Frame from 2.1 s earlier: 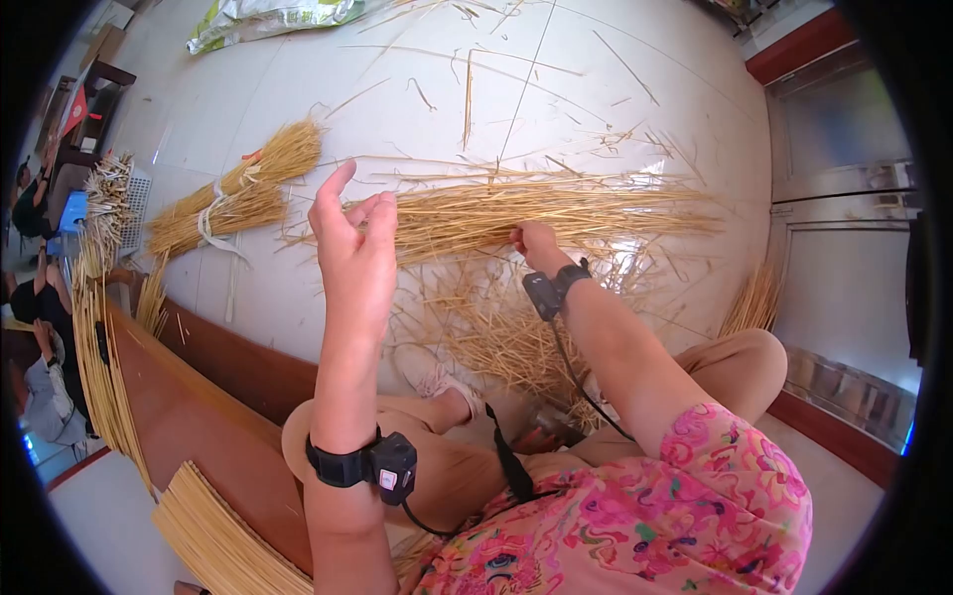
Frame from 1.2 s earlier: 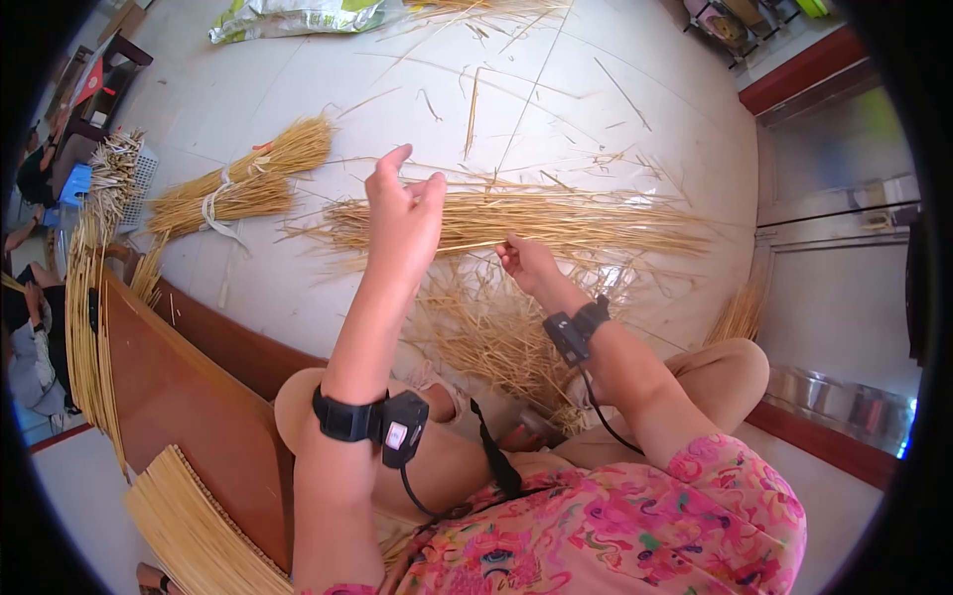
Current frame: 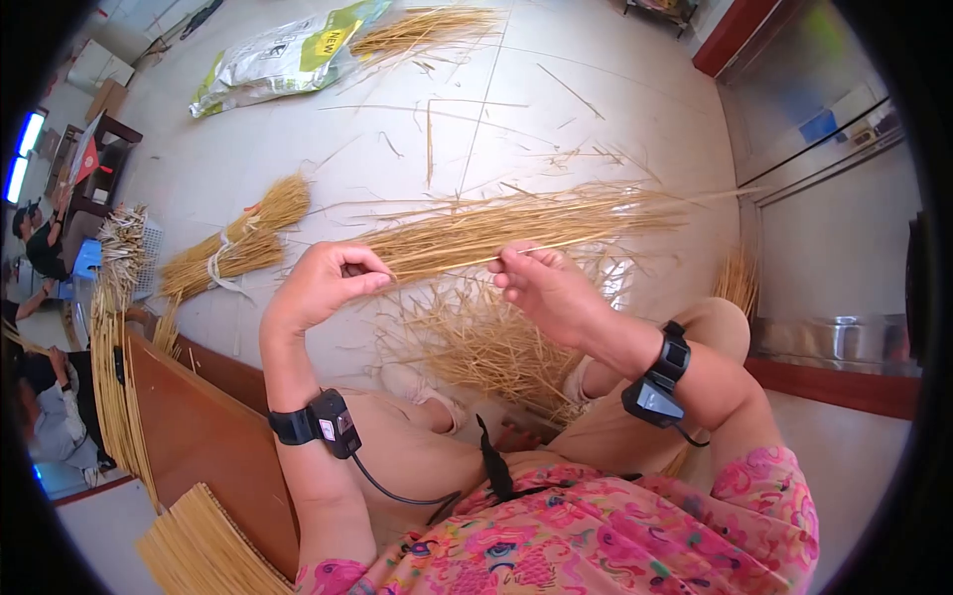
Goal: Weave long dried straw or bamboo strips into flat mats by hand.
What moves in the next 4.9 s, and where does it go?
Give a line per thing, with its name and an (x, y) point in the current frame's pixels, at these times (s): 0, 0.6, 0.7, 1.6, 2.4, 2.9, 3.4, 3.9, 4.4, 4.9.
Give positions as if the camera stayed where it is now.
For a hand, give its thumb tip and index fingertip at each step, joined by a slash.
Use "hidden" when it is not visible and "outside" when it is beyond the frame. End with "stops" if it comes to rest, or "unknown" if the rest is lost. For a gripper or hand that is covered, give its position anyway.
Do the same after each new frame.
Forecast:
long dried straw stalk: (558, 245) (571, 184) (572, 169) (529, 207) (596, 184) (629, 168) (625, 164) (615, 162) (619, 158) (625, 154)
left hand: (383, 281)/(383, 281) (332, 247)/(331, 243) (302, 240)/(301, 235) (404, 222)/(411, 209) (453, 227)/(456, 229) (343, 204)/(349, 208) (424, 224)/(420, 211) (439, 241)/(445, 237) (441, 251)/(447, 244) (379, 232)/(380, 229)
right hand: (510, 249)/(503, 255) (564, 196)/(555, 189) (566, 199)/(562, 192) (497, 261)/(486, 229) (529, 214)/(525, 218) (590, 171)/(579, 177) (592, 168)/(579, 174) (586, 171)/(571, 177) (600, 164)/(584, 169) (639, 146)/(623, 147)

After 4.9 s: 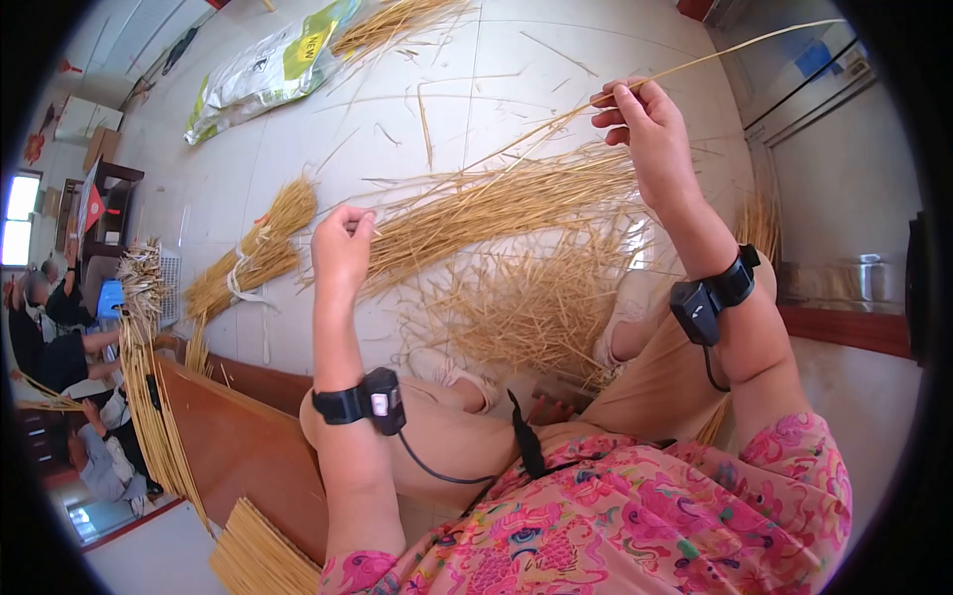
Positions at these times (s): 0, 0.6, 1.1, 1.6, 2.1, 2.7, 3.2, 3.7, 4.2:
long dried straw stalk: (608, 98) (628, 113) (634, 93) (597, 110) (579, 117) (570, 124) (556, 130) (578, 119) (596, 115)
left hand: (376, 218)/(377, 215) (474, 231)/(470, 206) (411, 228)/(407, 201) (461, 218)/(462, 216) (460, 217)/(462, 219) (465, 220)/(465, 220) (452, 205)/(454, 208) (468, 220)/(467, 218) (447, 222)/(447, 218)
right hand: (620, 87)/(604, 91) (518, 183)/(510, 190) (566, 127)/(552, 137) (520, 170)/(505, 177) (527, 160)/(519, 171) (533, 160)/(525, 175) (494, 267)/(497, 268) (495, 206)/(489, 206) (545, 142)/(534, 147)

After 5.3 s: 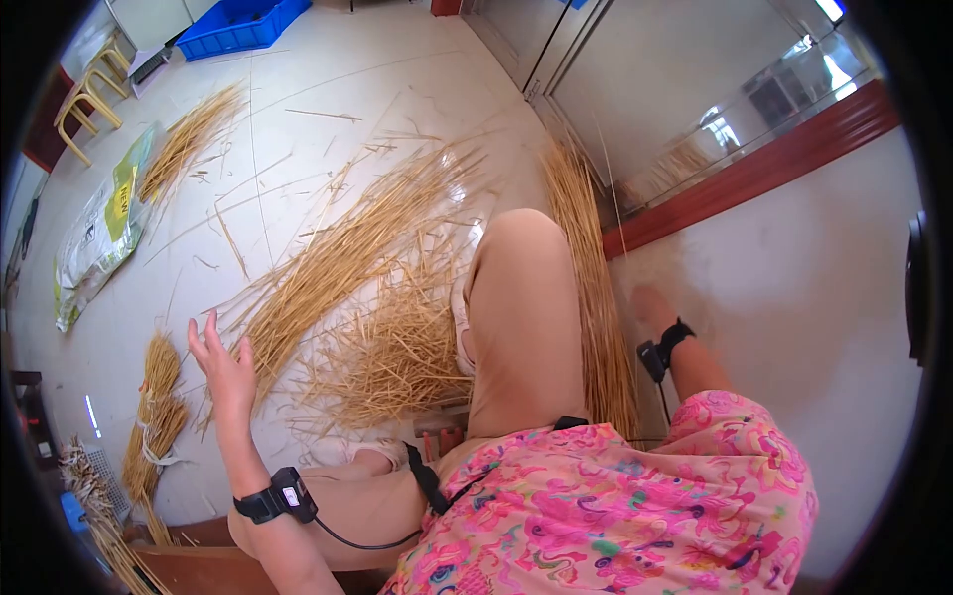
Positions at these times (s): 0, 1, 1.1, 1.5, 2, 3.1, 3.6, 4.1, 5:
long dried straw stalk: hidden hidden hidden hidden (327, 250) (140, 371) (139, 360) (137, 364) (159, 345)
left hand: (239, 344)/(210, 312) (267, 373)/(253, 351) (257, 369)/(244, 349) (217, 384)/(203, 366) (220, 383)/(210, 368) (201, 329)/(212, 318) (155, 348)/(170, 339) (139, 362)/(153, 357) (176, 332)/(187, 330)
right hand: (635, 305)/(636, 304) (547, 120)/(535, 131) (424, 144)/(406, 151) (312, 290)/(314, 280) (330, 258)/(327, 250) (266, 294)/(264, 292) (272, 279)/(273, 278) (276, 285)/(280, 287) (245, 303)/(247, 301)

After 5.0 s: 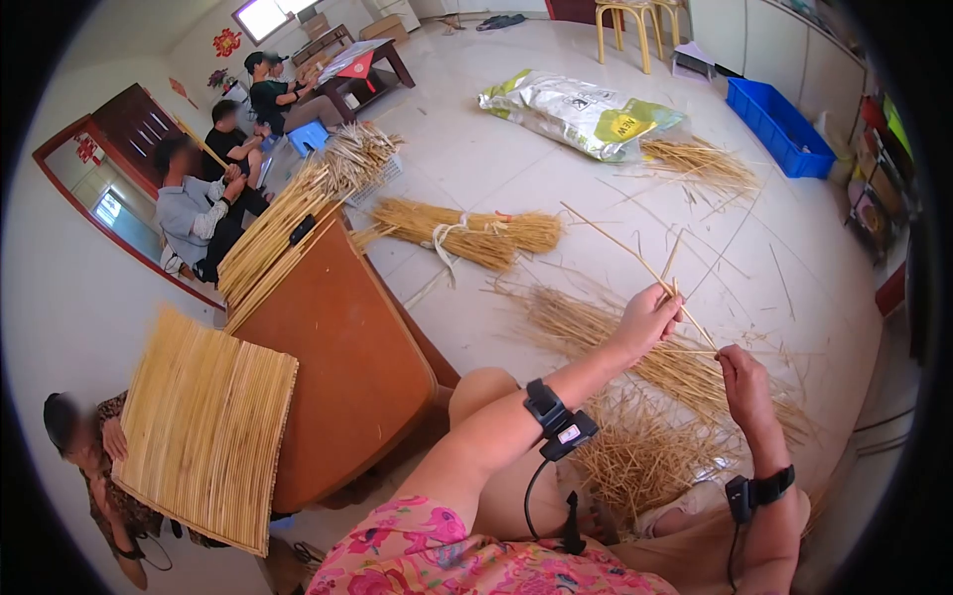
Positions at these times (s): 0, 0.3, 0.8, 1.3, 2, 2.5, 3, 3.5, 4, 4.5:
long dried straw stalk: (655, 278) (662, 298) (682, 325) (701, 344) (727, 351) (778, 338) (787, 369) (784, 331) (822, 318) (804, 314)
left hand: (681, 298)/(682, 306) (682, 304)/(677, 312) (701, 339)/(697, 345) (695, 337)/(692, 349) (687, 336)/(685, 348) (631, 266)/(633, 278) (682, 348)/(687, 317) (694, 348)/(692, 346) (691, 360)/(695, 358) (698, 363)/(697, 369)
right hand: (725, 358)/(725, 357) (729, 358)/(732, 357) (713, 367)/(715, 363) (714, 363)/(715, 362) (733, 352)/(734, 352) (783, 340)/(785, 341) (754, 359)/(753, 355) (739, 345)/(734, 342) (754, 340)/(747, 338) (747, 344)/(742, 341)

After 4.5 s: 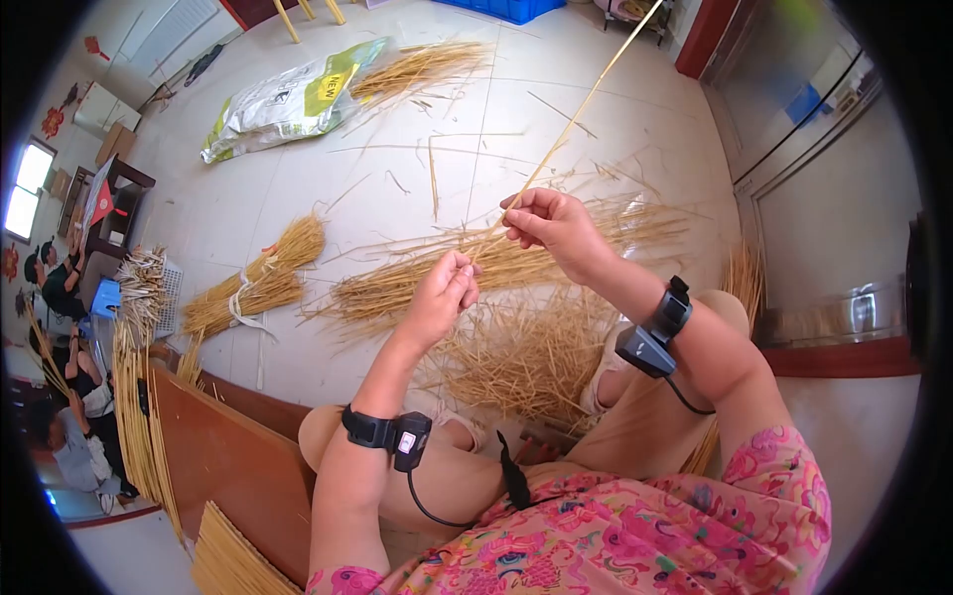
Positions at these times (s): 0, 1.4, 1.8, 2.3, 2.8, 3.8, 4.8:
long dried straw stalk: (563, 134) (548, 145) (551, 144) (561, 137) (553, 92) (513, 23) (525, 35)
left hand: (472, 268)/(478, 273) (478, 269)/(477, 267) (477, 268)/(479, 268) (478, 268)/(479, 263) (475, 266)/(480, 263) (487, 275)/(496, 291) (485, 275)/(498, 296)
right hand: (512, 212)/(506, 212) (493, 246)/(492, 250) (496, 246)/(496, 246) (494, 241)/(494, 245) (498, 267)/(503, 275) (496, 250)/(492, 258) (495, 256)/(494, 267)

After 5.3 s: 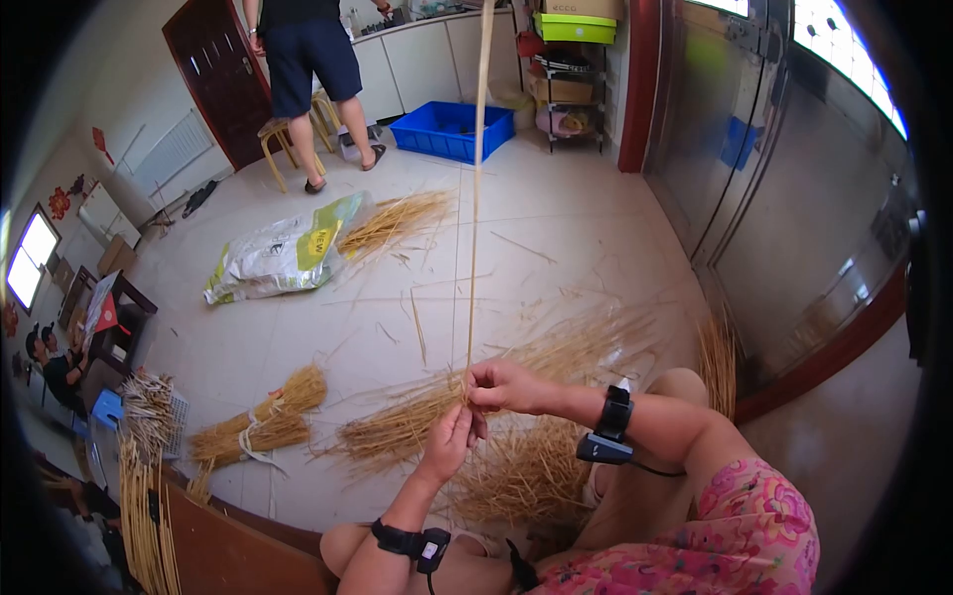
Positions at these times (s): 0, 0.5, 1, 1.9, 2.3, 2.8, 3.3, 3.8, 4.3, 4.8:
long dried straw stalk: (475, 223) (457, 260) (533, 254) (542, 247) (532, 241) (526, 253) (464, 258) (520, 269) (529, 278) (536, 276)
left hand: (466, 406)/(479, 420) (459, 400)/(474, 414) (463, 412)/(460, 407) (449, 399)/(449, 396) (451, 400)/(451, 394) (448, 397)/(448, 394) (433, 390)/(435, 390) (444, 392)/(447, 387) stops
right hand: (469, 397)/(473, 401) (494, 414)/(491, 411) (512, 290)/(503, 295) (525, 275)/(519, 281) (509, 298)/(506, 303) (510, 300)/(509, 307) (469, 402)/(469, 397) (478, 346)/(473, 346) (479, 353)/(470, 358) (481, 356)/(475, 362)

